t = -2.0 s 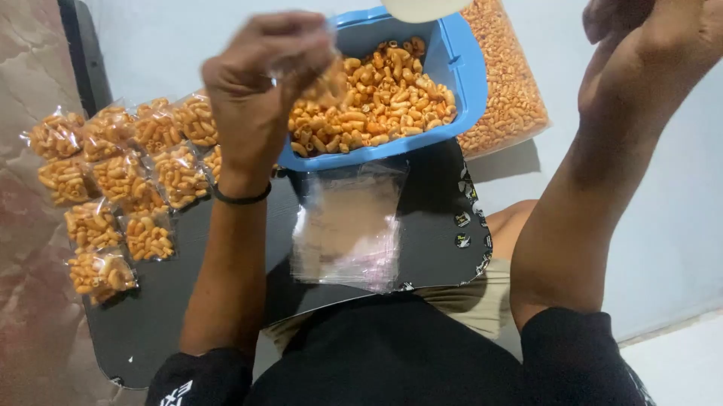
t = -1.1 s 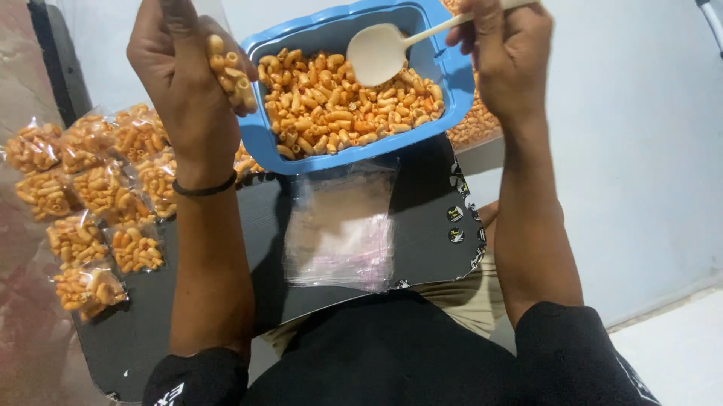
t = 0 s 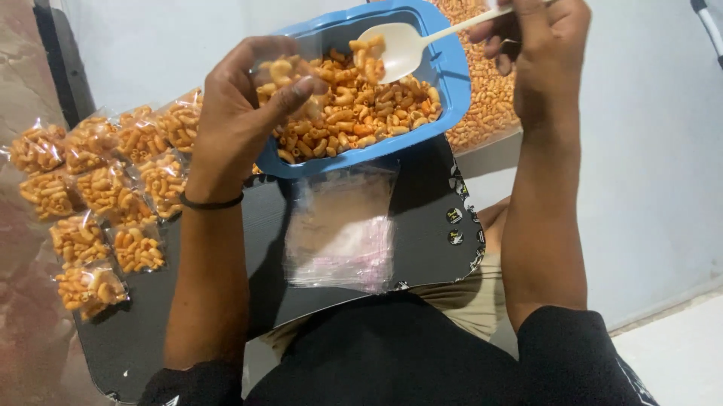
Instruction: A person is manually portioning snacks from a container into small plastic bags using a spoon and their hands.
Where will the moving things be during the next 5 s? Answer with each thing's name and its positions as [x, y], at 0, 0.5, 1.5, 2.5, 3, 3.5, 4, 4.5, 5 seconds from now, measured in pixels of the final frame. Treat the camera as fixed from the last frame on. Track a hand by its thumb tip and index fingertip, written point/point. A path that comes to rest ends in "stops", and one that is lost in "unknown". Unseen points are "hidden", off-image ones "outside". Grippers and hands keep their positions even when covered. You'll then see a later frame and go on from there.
cream plastic spoon: [416, 45] [447, 7] [422, 7] [424, 15] [415, 9] [413, 19] [413, 21] [416, 20] [425, 7]
small clear snack bag: [288, 83] [312, 85] [322, 91] [329, 97] [328, 98] [327, 102] [328, 102] [332, 104] [333, 96]
left hand: [306, 88]/[298, 47] [329, 120]/[317, 49] [339, 121]/[332, 46] [333, 109]/[337, 49] [335, 117]/[333, 42] [329, 114]/[331, 41] [335, 123]/[326, 37] [332, 117]/[331, 40] [336, 114]/[327, 31]
right hand: outside/[497, 7] outside outside outside outside outside outside outside outside

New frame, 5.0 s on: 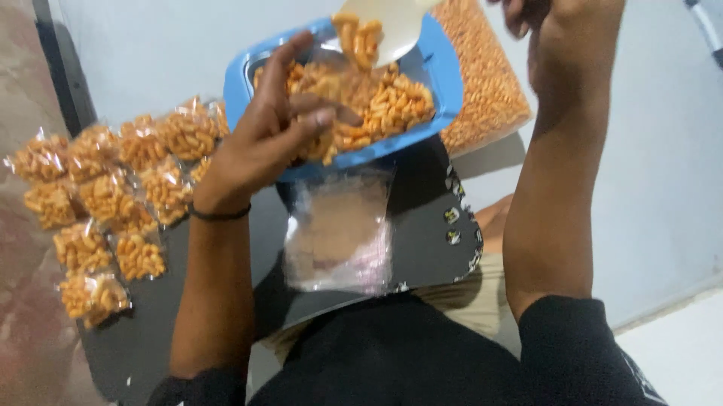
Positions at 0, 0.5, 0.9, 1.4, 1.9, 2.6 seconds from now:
left hand: [327, 119]/[316, 39] [327, 116]/[322, 52] [333, 104]/[321, 40] [330, 108]/[311, 42] [321, 100]/[303, 34] [323, 101]/[304, 36]

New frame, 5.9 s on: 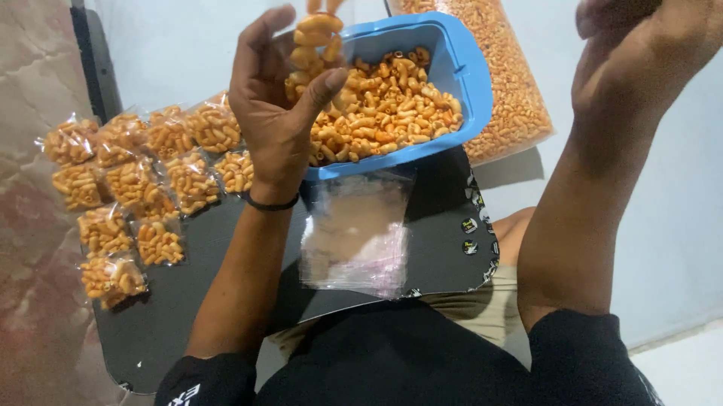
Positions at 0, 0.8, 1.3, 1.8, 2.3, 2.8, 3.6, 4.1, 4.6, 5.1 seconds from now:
cream plastic spoon: hidden [417, 80] [411, 83] [414, 85] [406, 102] stops
small clear snack bag: [316, 54] [301, 69] [313, 71] [311, 67] [335, 76] [308, 55] [321, 64] [319, 52] [310, 59] [310, 85]
left hand: [344, 81]/[290, 18] [273, 57]/[296, 18] [300, 58]/[315, 24] [282, 56]/[312, 22] [320, 69]/[330, 36] [342, 89]/[302, 6] [351, 117]/[344, 57] [319, 80]/[322, 56] [315, 77]/[299, 51] [280, 61]/[303, 59]
right hand: outside [495, 51]/[492, 53] [495, 58]/[494, 57] [533, 56]/[534, 37] [367, 60]/[371, 35] [329, 30]/outside [339, 35]/outside [330, 45]/[337, 15] [327, 43]/[331, 1] [326, 50]/[318, 3]

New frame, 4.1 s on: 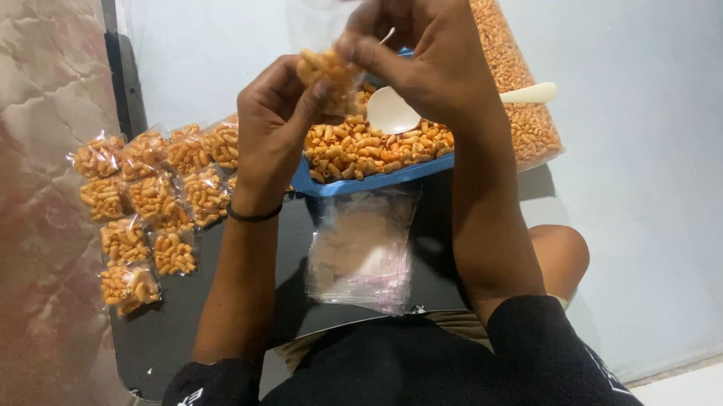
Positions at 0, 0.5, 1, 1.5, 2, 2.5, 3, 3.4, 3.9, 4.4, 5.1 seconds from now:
small clear snack bag: [328, 68] [319, 74] [320, 98] [326, 96] [324, 94] [318, 100] [313, 99] [315, 97] [308, 99] [307, 99] [333, 108]
left hand: [328, 93]/[331, 71] [324, 91]/[309, 67] [292, 76]/[314, 74] [301, 76]/[307, 62] [300, 79]/[306, 75] [316, 88]/[320, 83] [311, 91]/[313, 84] [301, 83]/[307, 67] [297, 69]/[292, 40] [302, 85]/[281, 37] [353, 139]/[340, 112]
right hand: [338, 61]/[344, 34] [335, 59]/[339, 21] [335, 65]/[327, 24] [320, 56]/[315, 43] [318, 50]/[319, 45] [340, 2]/[335, 11] [307, 69]/[307, 27] [315, 48]/[314, 32] outside [325, 36]/[330, 22] [339, 31]/[371, 47]

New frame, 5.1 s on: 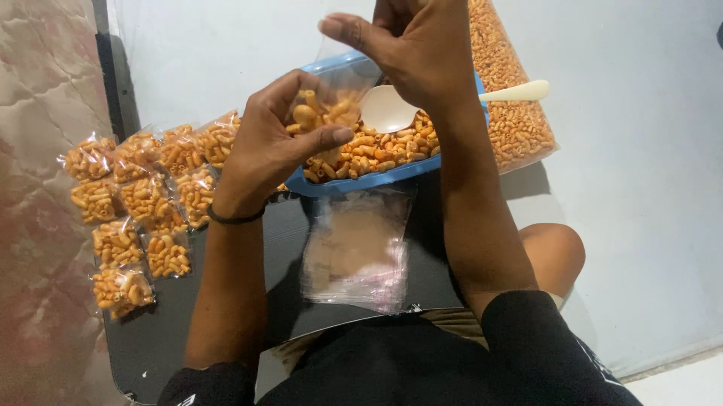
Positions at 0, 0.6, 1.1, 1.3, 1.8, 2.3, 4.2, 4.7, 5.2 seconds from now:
small clear snack bag: [325, 104] [317, 97] [305, 84] [308, 81] [303, 81] [311, 84] [167, 167] [302, 166] [318, 181]
left hand: [345, 135]/[332, 108] [335, 121]/[331, 97] [323, 102]/[314, 76] [324, 101]/[310, 74] [308, 85]/[305, 62] [302, 84]/[303, 58] [134, 147]/[131, 135] [281, 152]/[277, 138] [297, 164]/[299, 149]
right hand: [330, 24]/[363, 41] [323, 35]/[331, 21] [338, 16]/[338, 17] [317, 52]/[324, 20] [316, 54]/[319, 44] [314, 60]/[313, 51] [468, 138]/[466, 116] [320, 161]/[307, 128] [334, 168]/[320, 138]

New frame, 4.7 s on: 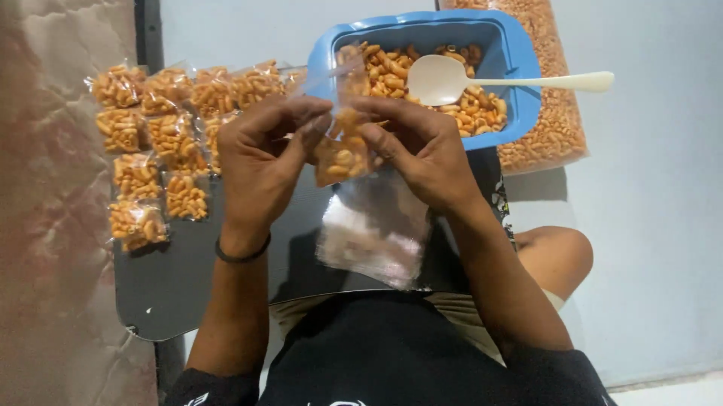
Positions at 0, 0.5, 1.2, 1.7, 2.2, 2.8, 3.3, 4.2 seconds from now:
small clear snack bag: [341, 144] [357, 163] [358, 141] [334, 138] [178, 189] [237, 181] [234, 188] [234, 188]
left hand: [327, 126]/[327, 111] [343, 142]/[348, 127] [335, 140]/[332, 94] [306, 160]/[303, 136] [182, 199]/[164, 184] [269, 197]/[254, 177] [147, 225]/[118, 206] [364, 215]/[365, 192]
right hand: [364, 143]/[356, 106] [378, 153]/[371, 118] [394, 139]/[380, 126] [381, 164]/[369, 125] [433, 164]/[430, 127] [446, 177]/[446, 147] [428, 195]/[423, 167] [427, 191]/[434, 187]

